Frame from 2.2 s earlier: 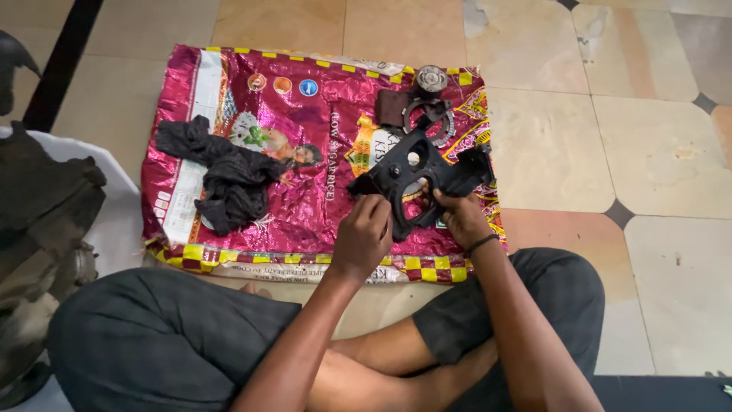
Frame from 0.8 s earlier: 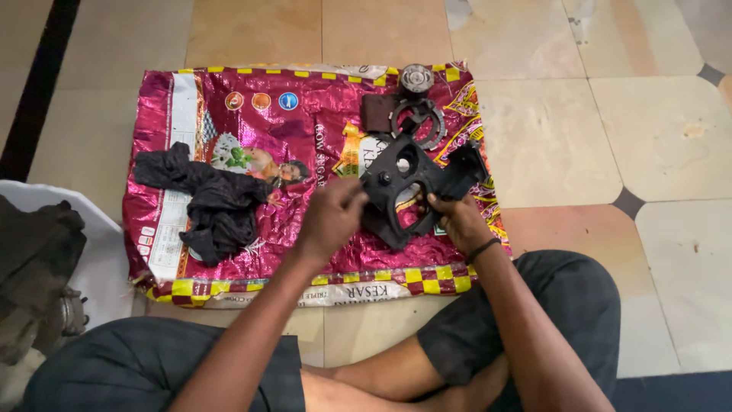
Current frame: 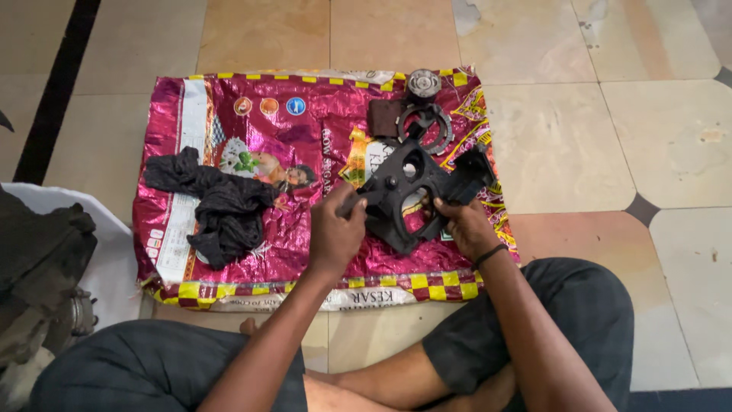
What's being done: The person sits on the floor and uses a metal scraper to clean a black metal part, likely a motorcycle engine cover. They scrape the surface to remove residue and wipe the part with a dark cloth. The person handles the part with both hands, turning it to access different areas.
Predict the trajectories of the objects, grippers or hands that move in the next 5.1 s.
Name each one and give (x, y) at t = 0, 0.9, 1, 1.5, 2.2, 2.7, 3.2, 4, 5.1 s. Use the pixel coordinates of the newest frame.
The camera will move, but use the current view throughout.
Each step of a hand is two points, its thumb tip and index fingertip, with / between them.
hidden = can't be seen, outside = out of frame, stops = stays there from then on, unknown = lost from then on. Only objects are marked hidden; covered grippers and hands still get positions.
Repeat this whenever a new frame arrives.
black metal engine part: (423, 189) (417, 180) (418, 179) (418, 177) (416, 178) stops
flat metal scraper: (350, 204) (332, 202) (323, 198) (326, 192) (348, 199) (340, 209) (331, 201) (332, 198) (347, 200)
left hand: (363, 198)/(354, 207) (332, 198)/(331, 204) (324, 192)/(323, 195) (328, 191)/(329, 194) (353, 196)/(351, 202) (346, 199)/(346, 205) (339, 196)/(339, 204) (336, 195)/(335, 204) (338, 189)/(339, 192)
right hand: (438, 198)/(435, 187) (436, 184)/(433, 188) (436, 183)/(433, 186) (433, 181)/(431, 183) (435, 179)/(431, 181) (431, 178)/(426, 184) (435, 178)/(430, 184) (432, 181)/(431, 182) (425, 176)/(424, 178)

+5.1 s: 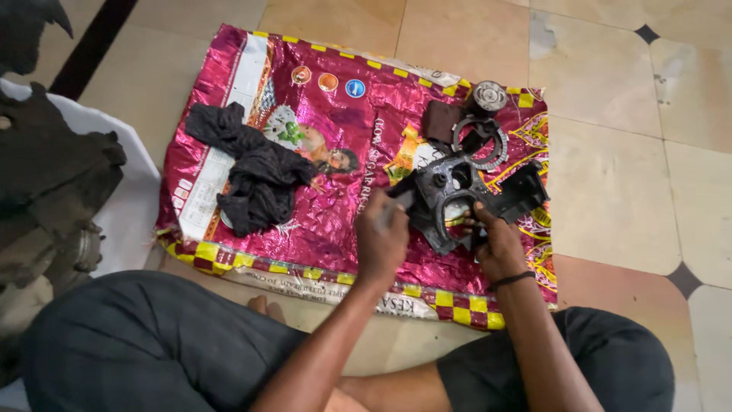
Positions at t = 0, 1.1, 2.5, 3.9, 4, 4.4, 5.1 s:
flat metal scraper: (393, 208) (371, 201) (336, 180) (299, 159) (297, 156) (274, 154) (328, 162)
dark cloth: (254, 167) (254, 167) (254, 167) (239, 144) (237, 151) (291, 180) (278, 183)
left hand: (387, 195)/(387, 198) (372, 192)/(372, 196) (341, 176)/(335, 166) (278, 140)/(276, 143) (289, 143)/(282, 149) (280, 146)/(280, 143) (333, 152)/(339, 161)
right hand: (474, 202)/(472, 204) (476, 209)/(473, 211) (477, 210)/(473, 212) (311, 174)/(314, 168) (304, 173)/(304, 164) (313, 150)/(318, 143) (410, 253)/(402, 251)

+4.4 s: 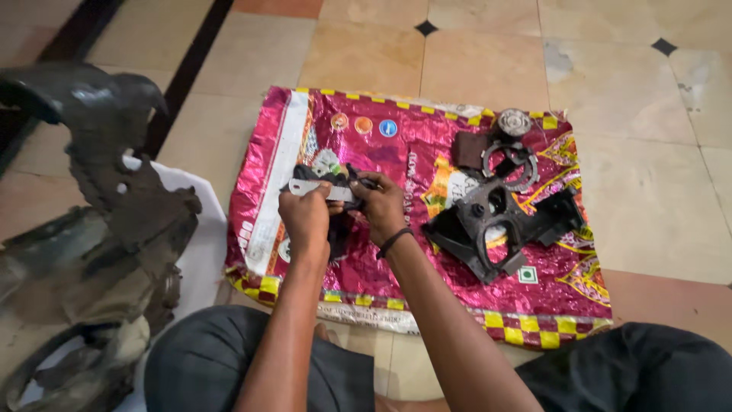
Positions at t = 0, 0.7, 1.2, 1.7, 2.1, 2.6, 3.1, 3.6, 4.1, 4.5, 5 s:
black metal engine part: (499, 224) (499, 224) (525, 211) (524, 194) (522, 192) (523, 195) (520, 192) (520, 193) (520, 188) (517, 186) (514, 186)
flat metal scraper: (321, 191) (371, 193) (410, 217) (452, 244) (461, 256) (460, 264) (463, 269) (460, 263) (476, 292) (487, 292) (476, 285)
left hand: (326, 184)/(326, 181) (375, 184)/(380, 192) (414, 206)/(413, 214) (455, 244)/(454, 240) (472, 255)/(473, 247) (472, 261)/(474, 255) (480, 269)/(484, 260) (474, 263)/(473, 260) (481, 280)/(479, 267) (488, 286)/(485, 263) (479, 279)/(474, 256)
right hand: (353, 183)/(356, 176) (454, 269)/(444, 268) (543, 236)/(554, 236) (518, 228)/(529, 205) (522, 222)/(529, 208) (526, 223)/(529, 206) (527, 223)/(527, 205) (528, 222)/(527, 205) (525, 211)/(524, 200) (528, 209)/(527, 198) (530, 209)/(530, 197)

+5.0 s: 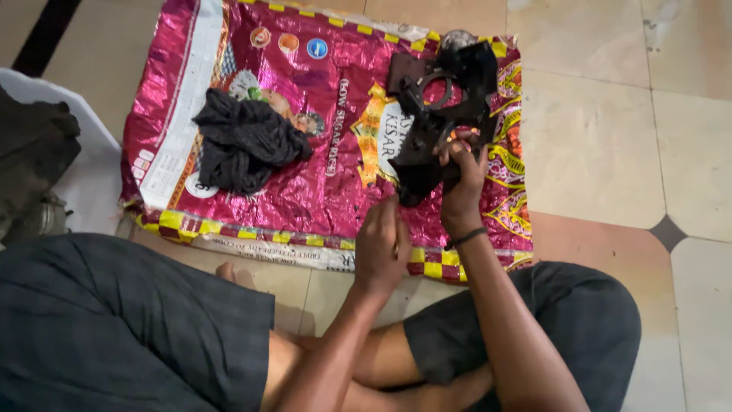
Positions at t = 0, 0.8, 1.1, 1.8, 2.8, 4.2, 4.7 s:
flat metal scraper: (397, 229) (407, 230) (396, 229) (393, 223) (388, 210) (410, 213) (409, 219)
left hand: (400, 223)/(398, 198) (408, 224)/(408, 201) (402, 217)/(405, 204) (397, 212)/(397, 193) (396, 205)/(399, 196) (411, 212)/(410, 196) (414, 211)/(414, 200)

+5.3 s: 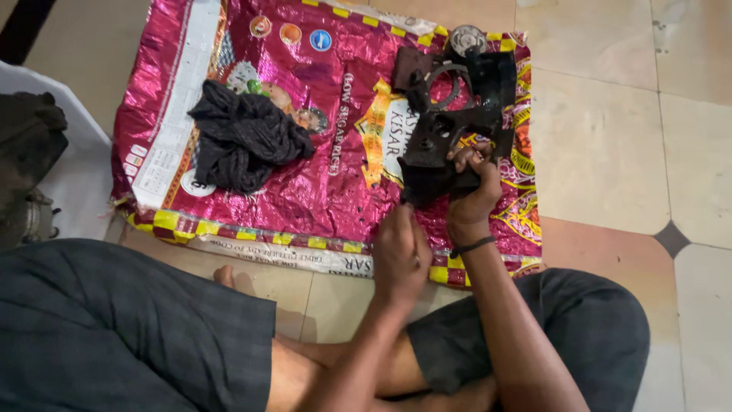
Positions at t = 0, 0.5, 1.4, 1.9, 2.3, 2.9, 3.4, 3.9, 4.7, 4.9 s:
flat metal scraper: (411, 227) (418, 233) (414, 231) (411, 231) (386, 216) (404, 234) (389, 218) (388, 230) (410, 223) (392, 217)
left hand: (416, 222)/(415, 209) (417, 224)/(417, 209) (415, 221)/(415, 208) (412, 218)/(411, 205) (398, 217)/(402, 210) (406, 221)/(408, 211) (402, 213)/(406, 204) (396, 222)/(398, 219) (408, 220)/(410, 214) (404, 212)/(406, 209)

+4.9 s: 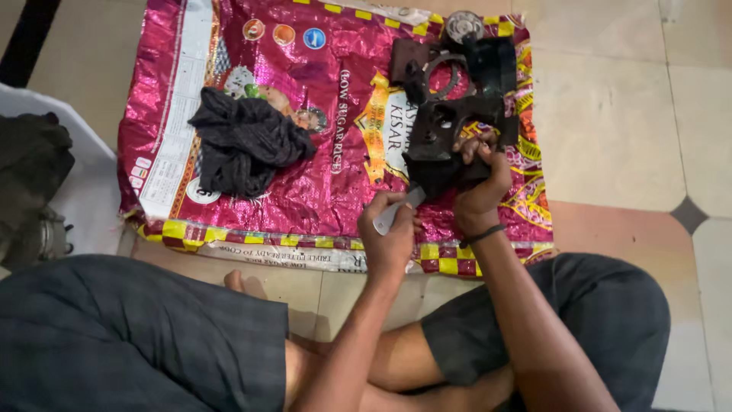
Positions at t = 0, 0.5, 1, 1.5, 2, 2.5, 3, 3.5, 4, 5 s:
black metal engine part: (457, 113) (464, 123) (464, 125) (465, 122) (462, 117) (463, 117) (458, 120) (458, 138) (435, 153) (434, 147)
flat metal scraper: (398, 209) (407, 199) (400, 193) (413, 195) (433, 211) (434, 218) (364, 151) (352, 138) (403, 173) (403, 167)
left hand: (410, 204)/(412, 201) (414, 206)/(422, 194) (409, 201)/(413, 196) (425, 200)/(418, 195) (432, 207)/(425, 206) (436, 217)/(433, 211) (381, 143)/(381, 155) (370, 128)/(370, 140) (429, 173)/(424, 176) (430, 160)/(426, 163)
right hand: (486, 152)/(482, 142) (488, 156)/(484, 149) (493, 158)/(488, 147) (502, 150)/(484, 136) (502, 148)/(487, 133) (509, 141)/(486, 130) (518, 130)/(492, 123) (537, 128)/(488, 134) (541, 127)/(486, 133) (526, 127)/(472, 127)

